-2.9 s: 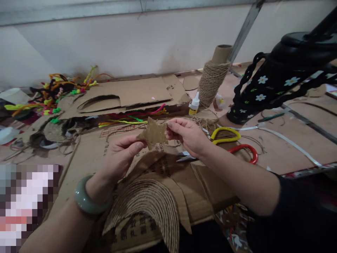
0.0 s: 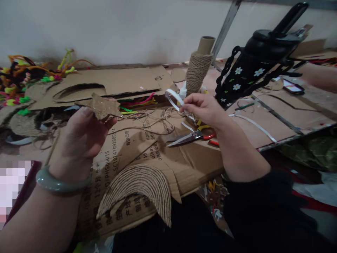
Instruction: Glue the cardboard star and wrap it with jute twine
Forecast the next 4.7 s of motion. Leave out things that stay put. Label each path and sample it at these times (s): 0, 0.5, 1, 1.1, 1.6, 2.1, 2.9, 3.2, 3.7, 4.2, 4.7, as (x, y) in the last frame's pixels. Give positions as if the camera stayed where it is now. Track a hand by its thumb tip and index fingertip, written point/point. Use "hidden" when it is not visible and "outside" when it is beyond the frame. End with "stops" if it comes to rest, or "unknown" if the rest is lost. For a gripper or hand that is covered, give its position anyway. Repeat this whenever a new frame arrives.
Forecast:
cardboard star: (103, 108) (113, 110) (114, 112) (114, 113) (115, 114) (111, 113) (110, 112) (115, 117) (126, 129) (135, 135) (138, 137)
jute twine strand: (153, 123) (153, 123) (153, 123) (153, 123) (162, 120) (166, 119) (137, 116) (136, 104) (141, 106) (138, 116) (139, 120)
coil of white strip: (174, 100) (234, 120) (234, 122) (234, 123) stops
left hand: (96, 106)/(99, 103) (105, 109)/(111, 107) (106, 112)/(110, 111) (107, 113)/(112, 110) (106, 112)/(118, 108) (103, 112)/(116, 108) (98, 109)/(112, 107) (102, 115)/(118, 110) (121, 128)/(134, 118) (126, 136)/(137, 124) (126, 139)/(133, 127)
right hand: (182, 106)/(181, 109) (237, 125)/(235, 123) (226, 122)/(223, 120) (211, 117)/(207, 117) (178, 112)/(179, 115) (182, 110)/(179, 110) (144, 117)/(145, 119) (140, 100)/(143, 103) (144, 107)/(146, 111) (139, 114)/(141, 118) (139, 119)/(141, 122)

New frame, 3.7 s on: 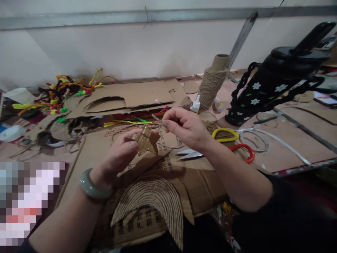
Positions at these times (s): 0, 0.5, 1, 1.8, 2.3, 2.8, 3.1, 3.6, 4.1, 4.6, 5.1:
cardboard star: (145, 142) (152, 148) (154, 150) (156, 138) (158, 139) (158, 139) (155, 142) (155, 143) (153, 143) (153, 144) (153, 146)
jute twine strand: (161, 123) (156, 130) (157, 134) (161, 127) (160, 127) (157, 124) (150, 134) (148, 134) (148, 135) (150, 135) (151, 135)
left hand: (141, 142)/(152, 131) (145, 149)/(154, 137) (144, 152)/(151, 141) (150, 138)/(148, 140) (150, 140)/(147, 141) (151, 139)/(149, 140) (153, 139)/(152, 141) (152, 140)/(152, 141) (153, 140)/(152, 141) (154, 139)/(154, 138) (151, 137)/(152, 139)
right hand: (162, 122)/(163, 126) (156, 128)/(157, 132) (156, 133)/(157, 136) (161, 125)/(162, 128) (160, 125)/(161, 128) (165, 122)/(162, 124) (158, 136)/(157, 136) (158, 138)/(156, 137) (158, 138)/(156, 139) stops

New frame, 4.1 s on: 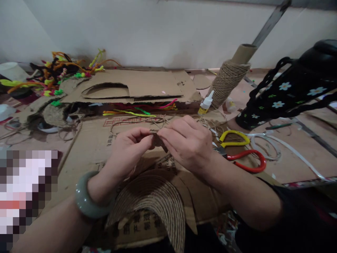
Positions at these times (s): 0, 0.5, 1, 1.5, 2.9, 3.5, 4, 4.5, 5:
cardboard star: (158, 141) (158, 142) (158, 144) (158, 141) (163, 143) (165, 144) (166, 144) (165, 148) (162, 144)
jute twine strand: (155, 131) (157, 132) (157, 133) (157, 131) (161, 136) (163, 138) (163, 139) (162, 139) (162, 136)
left hand: (158, 137)/(157, 138) (160, 137)/(160, 135) (157, 134)/(157, 136) (151, 131)/(151, 135) (156, 139)/(158, 140) (158, 141)/(161, 141) (160, 143)/(163, 137) (167, 147)/(170, 147) (158, 142)/(161, 144)
right hand: (165, 135)/(162, 136) (166, 135)/(164, 138) (166, 136)/(163, 138) (169, 133)/(166, 132) (173, 134)/(168, 136) (172, 136)/(168, 140) (174, 137)/(169, 141) (169, 143)/(167, 146) (169, 140)/(164, 133)

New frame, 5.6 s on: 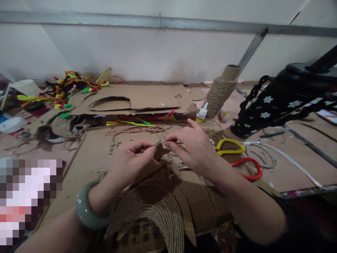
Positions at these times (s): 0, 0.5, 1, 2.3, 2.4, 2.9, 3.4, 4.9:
cardboard star: (160, 150) (157, 146) (157, 146) (161, 152) (161, 154) (164, 154) (162, 158) (158, 151)
jute twine strand: (161, 142) (159, 138) (157, 139) (161, 146) (161, 147) (164, 148) (162, 152) (158, 142)
left hand: (155, 148)/(157, 151) (151, 145)/(152, 144) (153, 144)/(154, 143) (157, 150)/(160, 150) (158, 151)/(160, 151) (160, 153)/(165, 151) (163, 159)/(164, 158) (155, 146)/(151, 149)
right hand: (169, 142)/(167, 143) (166, 140)/(166, 144) (163, 140)/(162, 144) (164, 145)/(162, 146) (164, 146)/(163, 147) (168, 148)/(164, 150) (166, 153)/(163, 155) (169, 144)/(163, 141)

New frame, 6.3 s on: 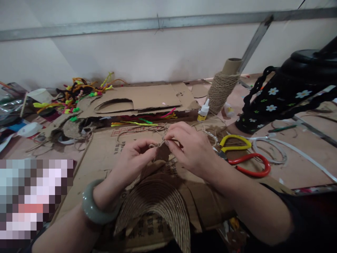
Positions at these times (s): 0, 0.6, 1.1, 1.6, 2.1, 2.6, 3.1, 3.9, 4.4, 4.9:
cardboard star: (163, 152) (166, 151) (166, 154) (167, 152) (169, 149) (165, 152) stops
left hand: (162, 148)/(162, 147) (160, 151)/(162, 146) (158, 153)/(163, 155) (159, 148)/(161, 143) (147, 133)/(149, 133) (160, 151)/(166, 151) (163, 151)/(166, 155) (159, 151)/(162, 156) stops
right hand: (169, 140)/(167, 142) (172, 140)/(164, 136) (170, 144)/(162, 141) (171, 142)/(161, 139) (172, 138)/(165, 132) (168, 144)/(160, 137) (167, 145)/(158, 139) (170, 143)/(167, 143) (168, 143)/(166, 146) (167, 144)/(165, 147)

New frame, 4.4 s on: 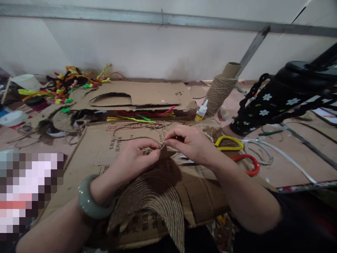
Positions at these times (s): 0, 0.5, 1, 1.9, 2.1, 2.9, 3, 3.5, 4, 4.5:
cardboard star: (165, 151) (165, 151) (166, 153) (160, 149) (158, 147) (158, 146) (158, 147) (156, 148) (160, 150) (156, 150)
jute twine strand: (162, 144) (161, 143) (164, 145) (160, 137) (157, 136) (156, 135) (156, 135) (155, 137) (156, 139) (158, 139)
left hand: (158, 151)/(162, 155) (159, 150)/(161, 153) (162, 148)/(164, 152) (158, 142)/(160, 145) (155, 140)/(157, 141) (157, 138)/(157, 139) (157, 138)/(157, 139) (155, 138)/(155, 139) (157, 142)/(156, 143) (151, 139)/(150, 141)
right hand: (167, 141)/(165, 143) (166, 141)/(163, 144) (170, 144)/(169, 148) (169, 138)/(163, 134) (166, 140)/(160, 136) (166, 143)/(160, 140) (166, 144)/(160, 141) (165, 145)/(158, 140) (167, 142)/(160, 142) (164, 143)/(161, 134)

